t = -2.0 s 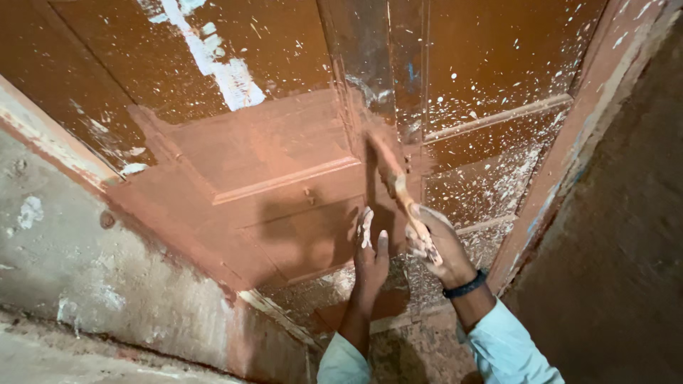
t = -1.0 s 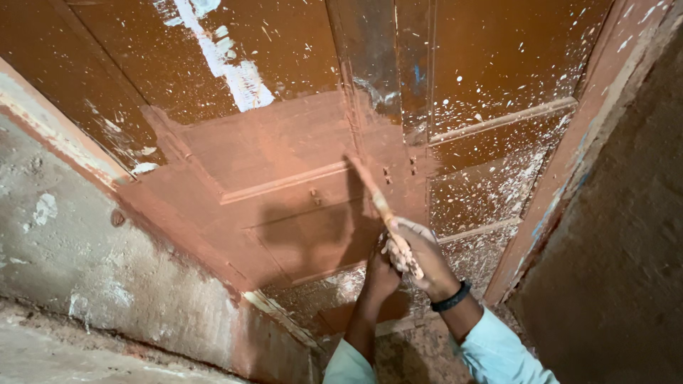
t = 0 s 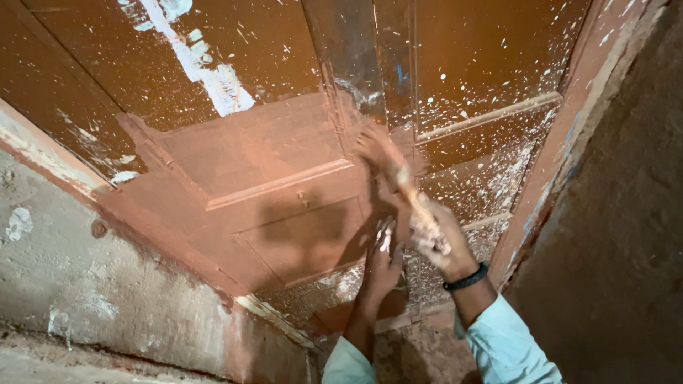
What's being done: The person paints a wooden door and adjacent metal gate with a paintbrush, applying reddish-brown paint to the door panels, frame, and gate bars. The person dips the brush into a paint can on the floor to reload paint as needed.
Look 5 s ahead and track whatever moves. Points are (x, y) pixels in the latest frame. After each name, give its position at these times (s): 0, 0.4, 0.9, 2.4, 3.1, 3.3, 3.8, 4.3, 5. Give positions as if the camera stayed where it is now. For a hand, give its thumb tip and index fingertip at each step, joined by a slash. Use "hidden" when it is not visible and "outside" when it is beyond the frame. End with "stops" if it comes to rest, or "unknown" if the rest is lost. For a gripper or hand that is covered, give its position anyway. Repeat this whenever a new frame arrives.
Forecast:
wooden-handled paintbrush: (404, 180) (434, 165) (417, 191) (376, 193) (461, 173) (414, 182) (434, 183) (416, 191) (444, 177)
left hand: (400, 244)/(392, 220) (399, 245)/(391, 222) (403, 248)/(395, 224) (408, 251)/(402, 231) (410, 242)/(398, 220) (399, 246)/(391, 215) (390, 219)/(384, 202) (391, 215)/(385, 193) (396, 219)/(390, 207)
right hand: (424, 198)/(411, 201) (451, 194)/(437, 192) (436, 211)/(424, 215) (394, 213)/(384, 217) (481, 192)/(462, 183) (424, 201)/(412, 200) (454, 202)/(444, 200) (430, 216)/(417, 213) (449, 202)/(439, 198)

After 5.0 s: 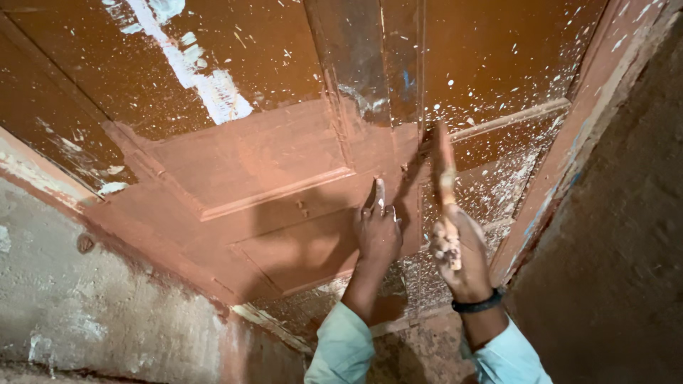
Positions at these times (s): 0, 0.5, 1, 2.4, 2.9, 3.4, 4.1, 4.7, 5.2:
wooden-handled paintbrush: (447, 183) (417, 186) (412, 191) (430, 194) (432, 195) (405, 208) (422, 205) (418, 208) (447, 206)
left hand: (396, 224)/(390, 212) (395, 206)/(387, 183) (398, 224)/(394, 223) (398, 222)/(393, 221) (399, 220)/(391, 206) (395, 223)/(385, 199) (391, 228)/(377, 215) stops
right hand: (453, 210)/(442, 205) (443, 211)/(429, 209) (428, 217)/(414, 214) (437, 219)/(427, 218) (445, 218)/(435, 223) (421, 232)/(411, 232) (431, 227)/(420, 227) (441, 228)/(428, 227) (451, 225)/(442, 228)

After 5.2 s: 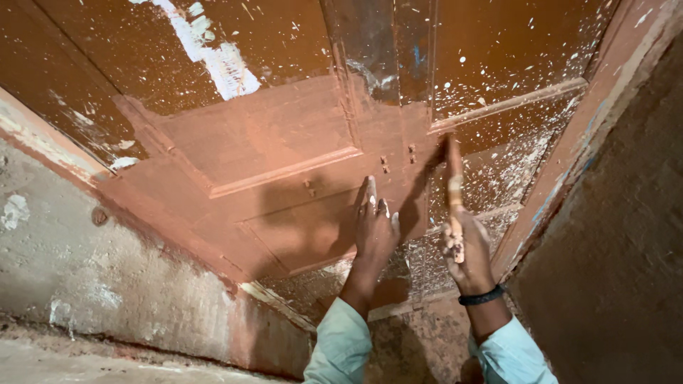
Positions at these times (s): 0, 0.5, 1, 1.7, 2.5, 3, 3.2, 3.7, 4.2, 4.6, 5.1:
wooden-handled paintbrush: (455, 190) (437, 190) (426, 199) (456, 204) (438, 222) (417, 226) (388, 241) (430, 229) (395, 247) (418, 242) (413, 248)
left hand: (396, 214)/(381, 201) (398, 217)/(383, 204) (400, 211)/(386, 209) (392, 223)/(378, 204) (371, 225)/(365, 214) (370, 233)/(365, 222) (368, 232)/(360, 220) (374, 231)/(367, 220) (376, 234)/(367, 223) (382, 234)/(377, 221) (389, 238)/(381, 227)
right hand: (458, 209)/(448, 212) (458, 210)/(445, 210) (437, 218)/(427, 218) (467, 227)/(460, 227) (436, 242)/(431, 238) (415, 245)/(409, 243) (393, 262)/(388, 254) (431, 251)/(425, 247) (407, 265)/(398, 260) (426, 261)/(421, 261) (415, 265)/(411, 268)

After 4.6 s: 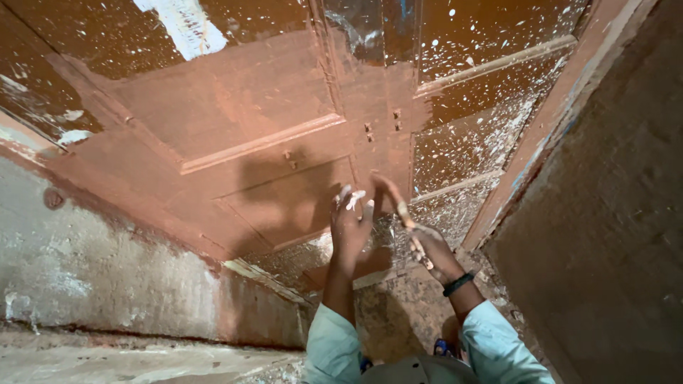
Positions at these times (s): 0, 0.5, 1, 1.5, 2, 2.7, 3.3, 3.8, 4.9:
wooden-handled paintbrush: (402, 211) (398, 218) (421, 224) (388, 236) (426, 223) (412, 211) (395, 209) (389, 202) (399, 194)
left hand: (366, 205)/(361, 191) (373, 209)/(365, 198) (366, 213)/(357, 202) (366, 216)/(358, 202) (375, 215)/(363, 199) (369, 201)/(358, 187) (358, 201)/(349, 186) (353, 197)/(344, 182) (354, 192)/(357, 181)
right hand: (410, 230)/(405, 230) (399, 233)/(396, 237) (421, 237)/(414, 239) (389, 249)/(383, 250) (426, 238)/(422, 241) (417, 233)/(409, 226) (411, 227)/(402, 226) (401, 223)/(392, 222) (416, 213)/(405, 208)

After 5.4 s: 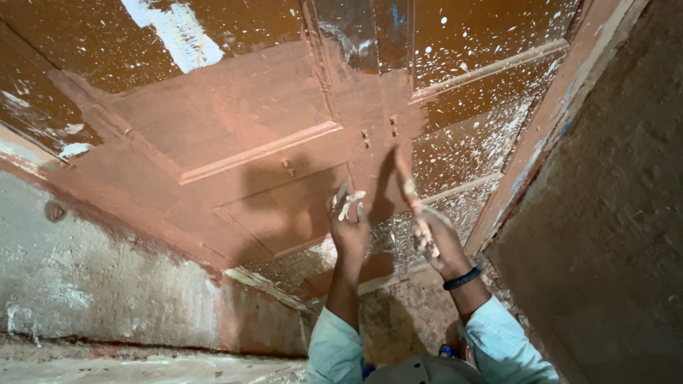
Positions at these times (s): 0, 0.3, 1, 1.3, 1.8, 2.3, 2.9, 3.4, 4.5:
wooden-handled paintbrush: (411, 191) (415, 195) (421, 214) (431, 185) (424, 222) (425, 203) (423, 223) (428, 231) (431, 202)
left hand: (358, 204)/(360, 193) (369, 204)/(359, 183) (385, 205)/(383, 192) (383, 205)/(374, 185) (391, 206)/(386, 195) (393, 206)/(388, 196) (393, 209)/(386, 197) (392, 212)/(385, 201) (392, 217)/(384, 207)
right hand: (420, 211)/(411, 208) (426, 218)/(415, 210) (430, 229)/(425, 235) (443, 216)/(437, 202) (426, 240)/(433, 225) (434, 227)/(439, 215) (428, 230)/(423, 230) (438, 233)/(432, 242) (440, 222)/(435, 219)

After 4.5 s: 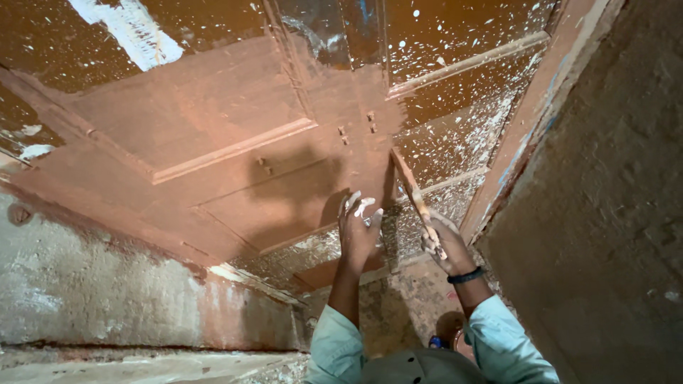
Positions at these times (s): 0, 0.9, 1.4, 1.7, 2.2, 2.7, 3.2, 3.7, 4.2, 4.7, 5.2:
wooden-handled paintbrush: (417, 197) (396, 190) (443, 170) (395, 186) (443, 167) (379, 192) (373, 194) (322, 214) (409, 273) (484, 381) (480, 373)
left hand: (379, 213)/(370, 202) (372, 210)/(364, 200) (378, 213)/(370, 202) (382, 213)/(374, 201) (383, 213)/(376, 201) (371, 218)/(363, 206) (354, 237)/(351, 222) (315, 257)/(303, 243) (360, 292)/(357, 276) outside/(461, 348) outside/(465, 352)
right hand: (426, 217)/(421, 215) (409, 212)/(399, 201) (449, 191)/(443, 190) (412, 209)/(401, 201) (448, 189)/(441, 187) (393, 214)/(382, 205) (381, 218)/(374, 209) (332, 235)/(326, 233) (404, 312)/(416, 291) outside/(489, 382) (484, 382)/(480, 378)

